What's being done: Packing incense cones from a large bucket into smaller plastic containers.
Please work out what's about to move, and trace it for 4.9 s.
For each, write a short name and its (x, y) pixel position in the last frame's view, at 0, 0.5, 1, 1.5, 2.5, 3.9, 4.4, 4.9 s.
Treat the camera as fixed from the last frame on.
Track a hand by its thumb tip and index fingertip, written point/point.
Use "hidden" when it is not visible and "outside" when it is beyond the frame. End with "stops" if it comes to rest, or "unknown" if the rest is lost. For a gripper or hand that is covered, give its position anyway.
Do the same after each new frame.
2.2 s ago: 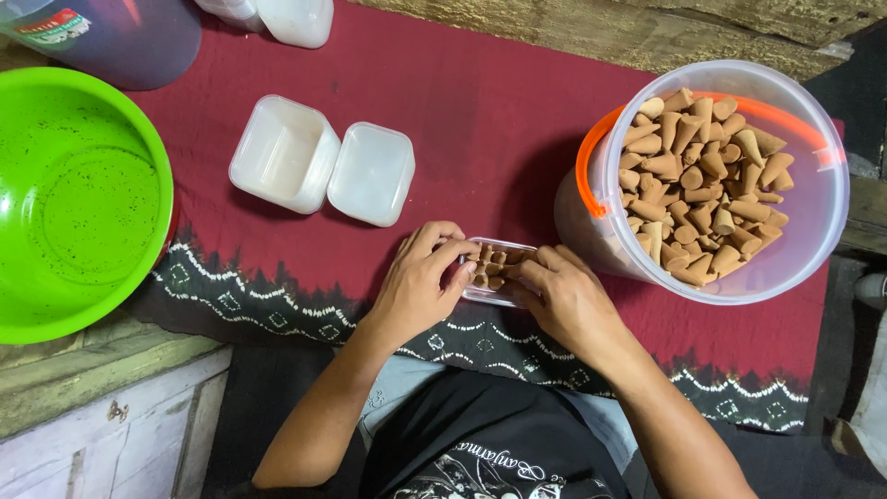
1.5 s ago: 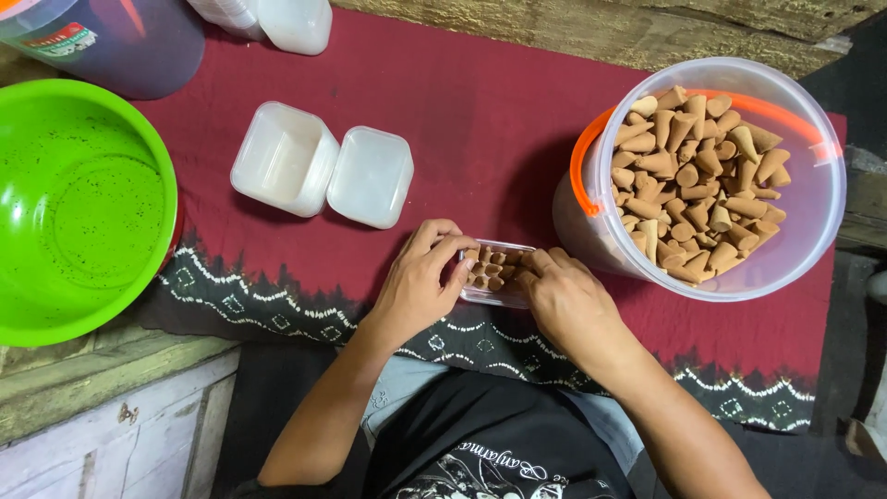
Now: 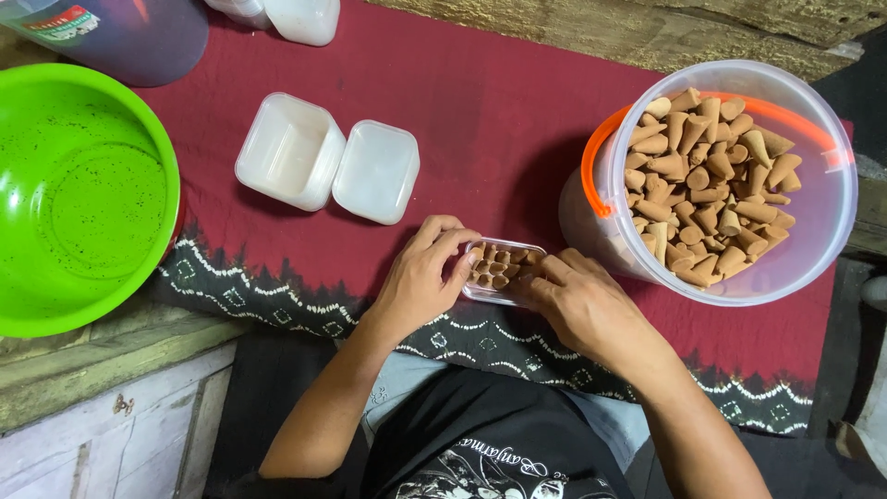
left hand: (470, 254)/(478, 240) (469, 255)/(476, 243) (470, 254)/(478, 243) (471, 253)/(475, 239) (463, 249)/(474, 239) (675, 191)/(662, 188) (695, 193)/(692, 201) (795, 142)/(816, 133)
right hand: (528, 291)/(536, 294) (520, 311)/(528, 298) (515, 310)/(516, 306) (529, 294)/(528, 290) (541, 318)/(567, 319) (807, 88)/(783, 77) (811, 91)/(785, 84) (806, 96)/(786, 87)

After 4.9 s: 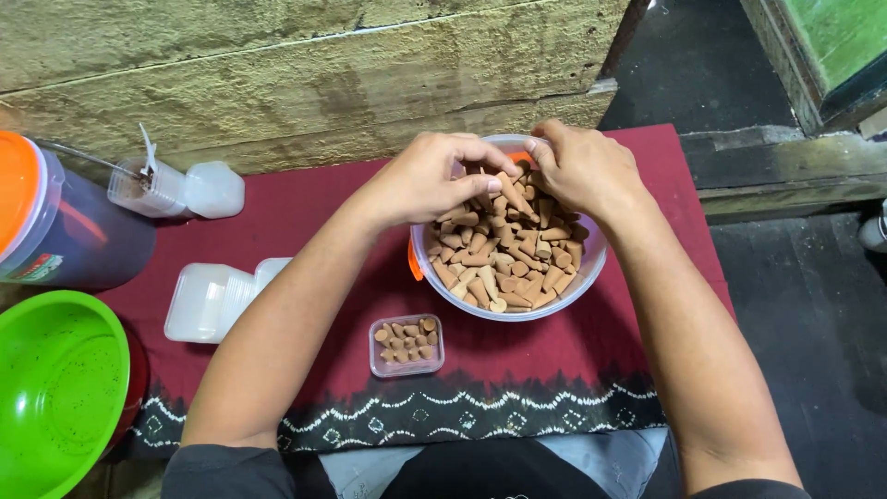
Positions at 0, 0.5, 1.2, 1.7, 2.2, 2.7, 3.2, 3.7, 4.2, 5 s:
long tan incense cone: (514, 195) (530, 183) (490, 176) hidden hidden hidden hidden hidden hidden hidden
tapered brown incense cone: hidden hidden hidden hidden hidden hidden (502, 227) (545, 233) (532, 244) hidden
left hand: (496, 187)/(511, 176) (518, 195)/(521, 185) (447, 192)/(438, 178) (456, 202)/(453, 198) (458, 204)/(453, 187) (458, 198)/(456, 187) (455, 193)/(455, 189) (456, 207)/(454, 193) (438, 213)/(450, 214) (508, 211)/(489, 204)
right hand: (534, 143)/(536, 137) (545, 127)/(539, 125) (534, 151)/(531, 135) (510, 230)/(508, 218) (521, 241)/(517, 228) (525, 251)/(530, 251) (534, 234)/(534, 227) (572, 235)/(574, 243) (550, 229)/(568, 271) (537, 205)/(530, 191)

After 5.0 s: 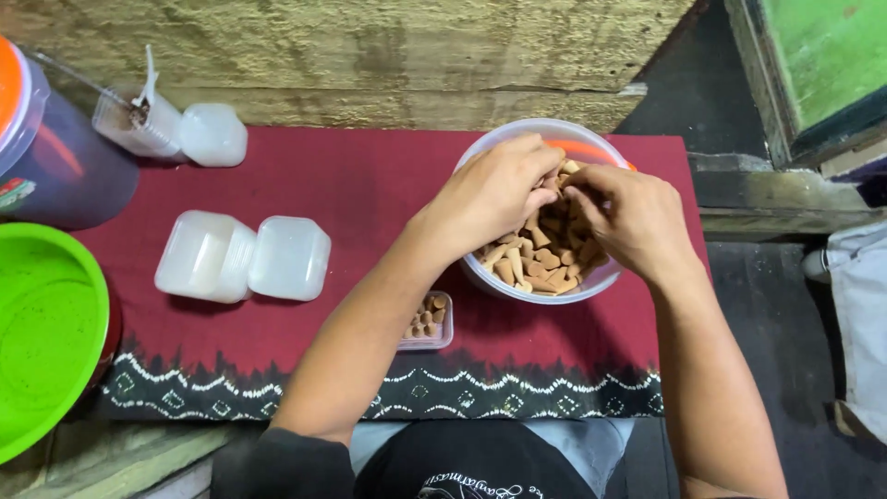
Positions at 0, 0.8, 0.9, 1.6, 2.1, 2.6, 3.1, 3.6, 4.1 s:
left hand: (554, 195)/(538, 185) (433, 328)/(438, 325) (433, 333)/(438, 333) (437, 324)/(437, 323) (428, 329)/(435, 305) (433, 315)/(434, 311) (425, 315)/(439, 318) (419, 289)/(407, 292) (469, 268)/(477, 239)
right hand: (577, 194)/(570, 179) (572, 196)/(571, 188) (573, 197)/(571, 187) (572, 196)/(571, 189) (572, 195)/(570, 188) (574, 196)/(571, 189) (574, 196)/(570, 187) (571, 200)/(581, 198) (553, 228)/(554, 221)

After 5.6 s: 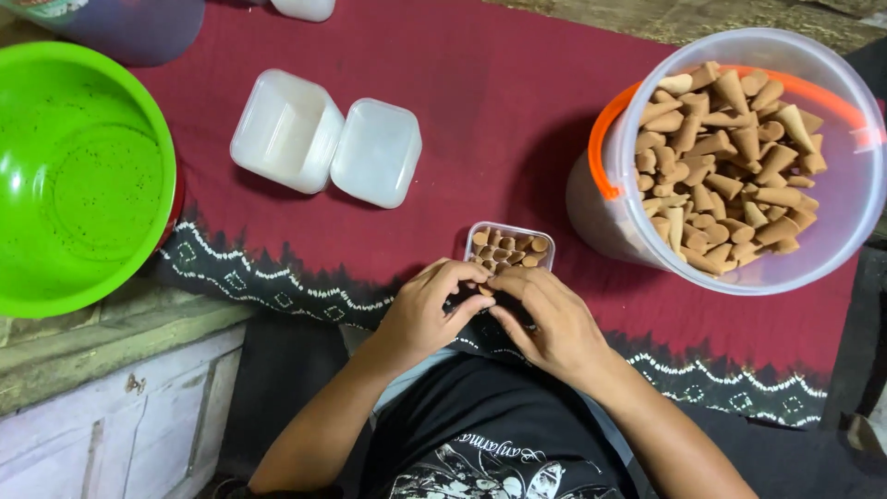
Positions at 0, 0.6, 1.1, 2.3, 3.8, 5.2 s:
short tan incense cone: (485, 290) (481, 268) hidden (487, 269) (487, 269) hidden
left hand: (490, 295)/(484, 277) (454, 254)/(459, 251) (457, 259)/(463, 251) (652, 188)/(660, 182) (677, 132)/(679, 134) (682, 266)/(677, 228)
right hand: (489, 307)/(485, 281) (479, 274)/(478, 273) (469, 262)/(474, 269) (864, 152)/(876, 138) (698, 179)/(689, 172) (703, 266)/(708, 222)

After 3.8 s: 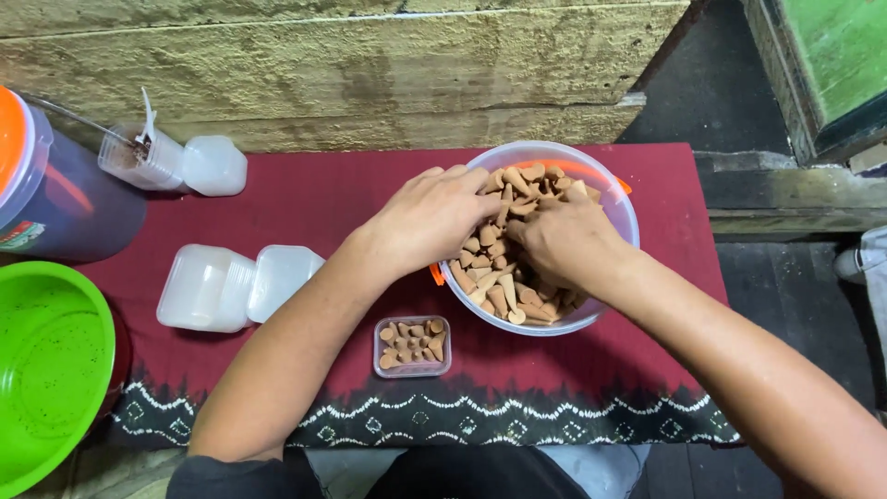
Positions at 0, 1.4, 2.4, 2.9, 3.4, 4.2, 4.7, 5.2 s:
orange-brown incense cone: hidden (485, 291) (390, 354) (403, 354) (401, 363) stops
left hand: (480, 221)/(484, 221) (470, 326)/(461, 298) (372, 363)/(386, 343) (388, 369)/(392, 368) (388, 369)/(386, 367) (380, 375)/(384, 366) (391, 360)/(382, 362) (392, 368)/(382, 361)
right hand: (534, 243)/(531, 239) (499, 320)/(491, 286) (423, 345)/(417, 337) (429, 348)/(421, 343) (426, 357)/(422, 355) (417, 378)/(400, 365) (421, 378)/(411, 365) (421, 376)/(410, 367)

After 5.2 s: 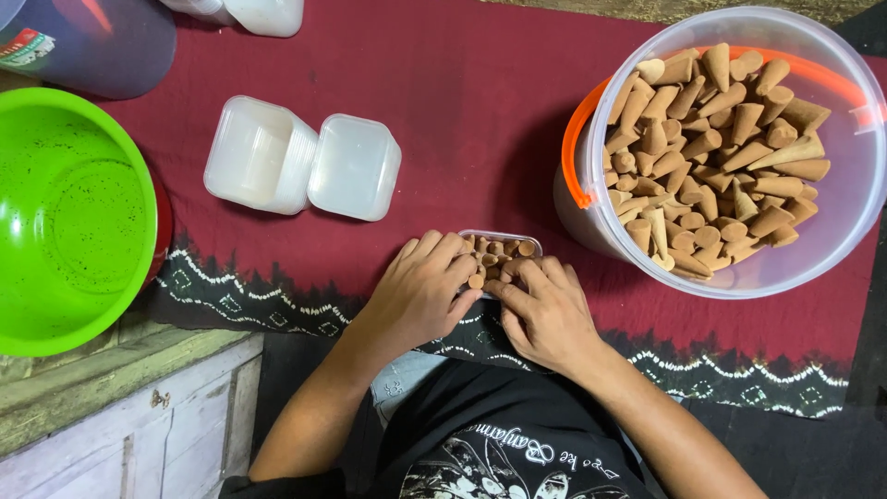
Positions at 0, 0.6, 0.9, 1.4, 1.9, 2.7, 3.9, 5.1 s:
left hand: (474, 288)/(465, 279) (483, 224)/(479, 234) (679, 208)/(659, 197) (686, 132)/(675, 126) (700, 165)/(684, 139) (722, 133)/(709, 124) (730, 88)/(726, 73) (671, 171)/(678, 157)
right hand: (504, 303)/(491, 289) (632, 371)/(613, 329) outside/(883, 231) (813, 132)/(803, 91) (809, 126)/(798, 92) (835, 116)/(797, 100) (723, 132)/(717, 120) (844, 210)/(814, 180)

